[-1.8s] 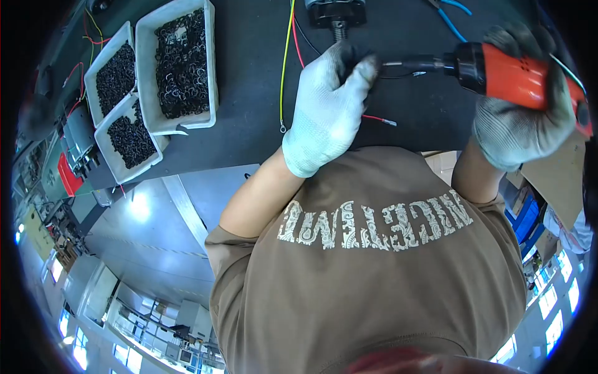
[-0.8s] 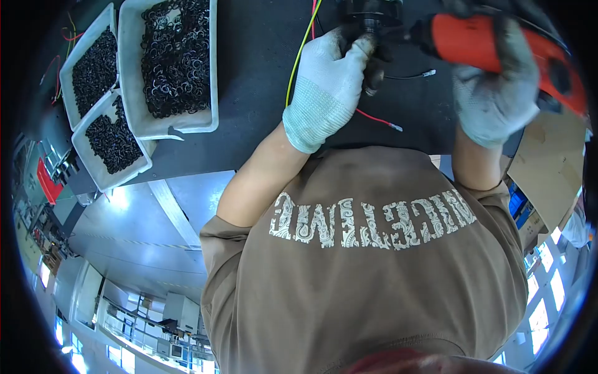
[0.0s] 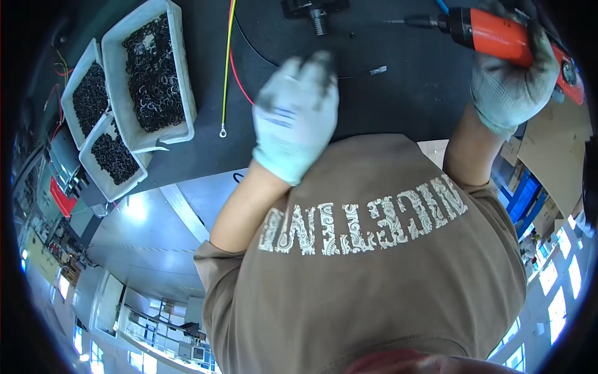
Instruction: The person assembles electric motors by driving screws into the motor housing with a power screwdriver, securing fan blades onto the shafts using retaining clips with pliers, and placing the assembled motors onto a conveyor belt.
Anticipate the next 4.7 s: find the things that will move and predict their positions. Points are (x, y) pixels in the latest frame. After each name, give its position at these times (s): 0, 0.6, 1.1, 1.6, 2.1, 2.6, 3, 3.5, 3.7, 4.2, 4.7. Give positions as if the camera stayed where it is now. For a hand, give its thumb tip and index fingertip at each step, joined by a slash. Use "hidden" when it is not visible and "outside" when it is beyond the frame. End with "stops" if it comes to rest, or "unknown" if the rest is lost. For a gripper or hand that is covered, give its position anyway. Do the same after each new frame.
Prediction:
orange power screwdriver: (495, 37) (508, 80) (516, 88) (520, 90) (521, 99) (497, 71) (489, 57) (478, 45) (470, 29) outside outside
left hand: (324, 69)/(321, 49) (346, 71)/(349, 51) (320, 88)/(340, 67) (311, 70)/(321, 61) (331, 70)/(342, 71) (356, 73)/(349, 91) (331, 51)/(342, 83) (314, 42)/(332, 76) (289, 40)/(321, 53) (322, 31)/(331, 25) (323, 29)/(334, 28)

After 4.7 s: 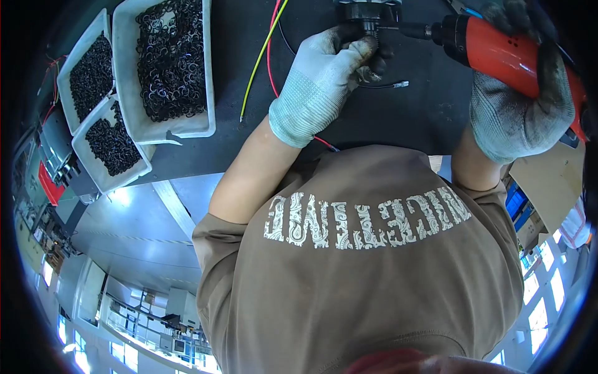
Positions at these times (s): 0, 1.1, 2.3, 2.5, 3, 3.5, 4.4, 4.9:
orange power screwdriver: (505, 56) (548, 82) (566, 99) stops
blue-handled pliers: (469, 11) (469, 11) (468, 10) (472, 8) (470, 9) (483, 16) (550, 168) (548, 155)
grey electric motor with fan and wires: (368, 6) outside outside stops
small black retaining clip: hidden hidden hidden hidden hidden hidden (436, 59) (428, 49)
left hand: (371, 42)/(377, 41) (383, 49)/(375, 48) (163, 54)/(154, 46) (159, 52)/(146, 46) (154, 53)/(148, 45) (165, 36)/(159, 27) (419, 46)/(396, 51) (437, 45)/(400, 47)

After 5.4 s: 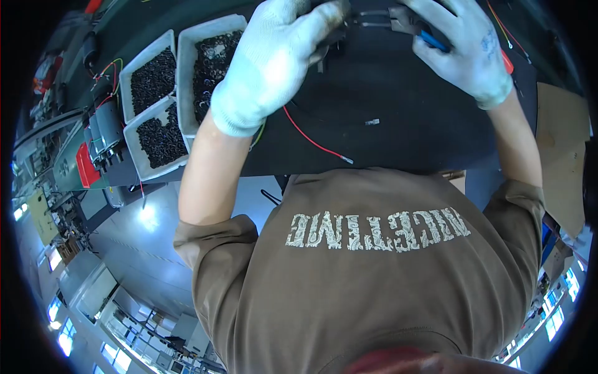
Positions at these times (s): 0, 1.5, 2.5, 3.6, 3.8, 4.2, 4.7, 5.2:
orange power screwdriver: (505, 62) (505, 62) hidden (490, 47) (501, 46) (529, 100) (546, 128) (511, 153)
blue-handled pliers: (416, 24) (472, 38) (420, 10) stops
grey electric motor with fan and wires: (332, 39) (364, 37) outside outside hidden hidden hidden hidden
small black retaining clip: (353, 19) (369, 19) hidden hidden hidden hidden hidden hidden
left hand: (342, 3)/(342, 19) (395, 90)/(368, 5) (245, 203)/(222, 176) (150, 89)/(144, 73) (146, 91)/(138, 79) (155, 79)/(150, 70) (412, 77)/(432, 68) (424, 128)/(419, 138)
right hand: (427, 29)/outside (488, 93)/(461, 40) outside (493, 56)/(505, 38) (500, 59)/(506, 39) (561, 111)/(553, 83) (574, 154)/(579, 127) (537, 162)/(548, 132)

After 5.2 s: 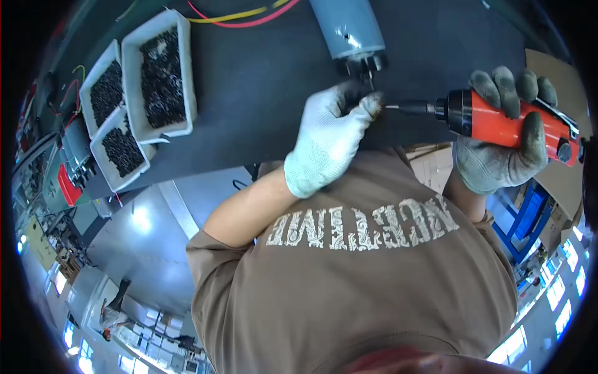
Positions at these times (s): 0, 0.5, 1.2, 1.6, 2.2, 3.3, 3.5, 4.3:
orange power screwdriver: (500, 120) (511, 100) (455, 87) (450, 88) (513, 74) (525, 132) (519, 132) (440, 123)
grey electric motor with fan and wires: (348, 23) (355, 44) (341, 57) (346, 61) (334, 25) (334, 25) (334, 25) (355, 47)
left hand: (382, 93)/(379, 107) (371, 84)/(377, 94) (343, 97)/(355, 98) (356, 98)/(364, 102) (253, 120)/(239, 121) (310, 92)/(349, 108) (317, 85)/(344, 104) (362, 99)/(370, 99)
right hand: (537, 132)/(548, 91) (547, 110)/(542, 81) (501, 89)/(490, 47) (499, 97)/(486, 54) (536, 76)/(535, 55) unknown

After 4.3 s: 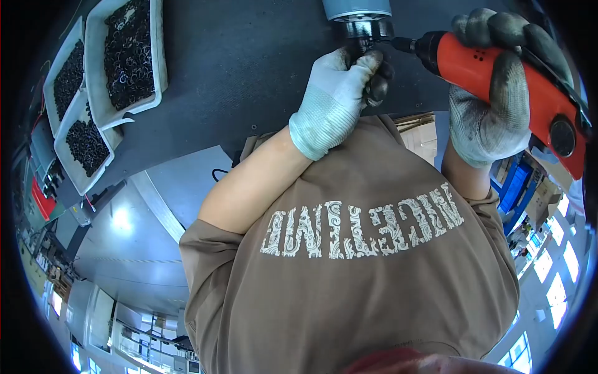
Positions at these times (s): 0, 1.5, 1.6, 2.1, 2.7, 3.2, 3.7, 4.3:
orange power screwdriver: (491, 75) (519, 62) (526, 54) (510, 49) stops
grey electric motor with fan and wires: (358, 8) outside stops
small black retaining clip: hidden hidden hidden hidden hidden (92, 31) outside outside
left hand: (379, 55)/(383, 57) (160, 21)/(151, 20) (108, 36)/(101, 33) (109, 40)/(108, 34) (101, 40)/(104, 36) (84, 37)/(92, 31) unknown
right hand: (518, 72)/(540, 39) (548, 62)/(539, 34) (549, 51)/(540, 29) outside unknown

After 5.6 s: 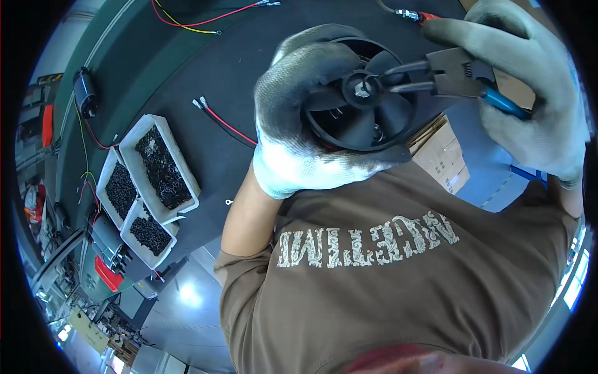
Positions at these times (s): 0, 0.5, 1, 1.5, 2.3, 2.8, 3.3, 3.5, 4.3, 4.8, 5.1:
orange power screwdriver: (428, 19) (428, 19) (428, 19) (428, 19) (428, 19) (441, 23) (427, 15) (394, 25) (378, 62) (370, 65) (348, 40)
blue-handled pliers: (465, 79) (441, 57) (397, 53) (397, 53) (397, 53) (397, 53) (397, 53) (397, 53) (397, 53) (397, 53) hidden
grey electric motor with fan and wires: (358, 95) (360, 102) (355, 95) (107, 62) (101, 83) (101, 83) hidden hidden hidden hidden hidden
grey electric motor with fan and wires: hidden hidden hidden (137, 2) (206, 64) (229, 68) (229, 68) (229, 68) (229, 68) (229, 68) (253, 87)
left hand: (398, 159)/(366, 62) (391, 154)/(361, 73) (374, 72)/outside (185, 259)/(151, 246) (111, 195)/(103, 189) (187, 154)/(192, 141) (251, 95)/(265, 79) (250, 101)/(257, 85) (275, 116)/(287, 121) (277, 125)/(289, 126) (265, 114)/(272, 110)
right hand: (489, 94)/(446, 50) (472, 71)/(431, 25) (370, 115)/(366, 56) (100, 60)/(122, 36) (242, 41)/(260, 7) (444, 29)/(438, 12) (492, 1)/outside (463, 8)/outside (426, 37)/(393, 7) (410, 30)/(377, 3) (374, 1)/outside

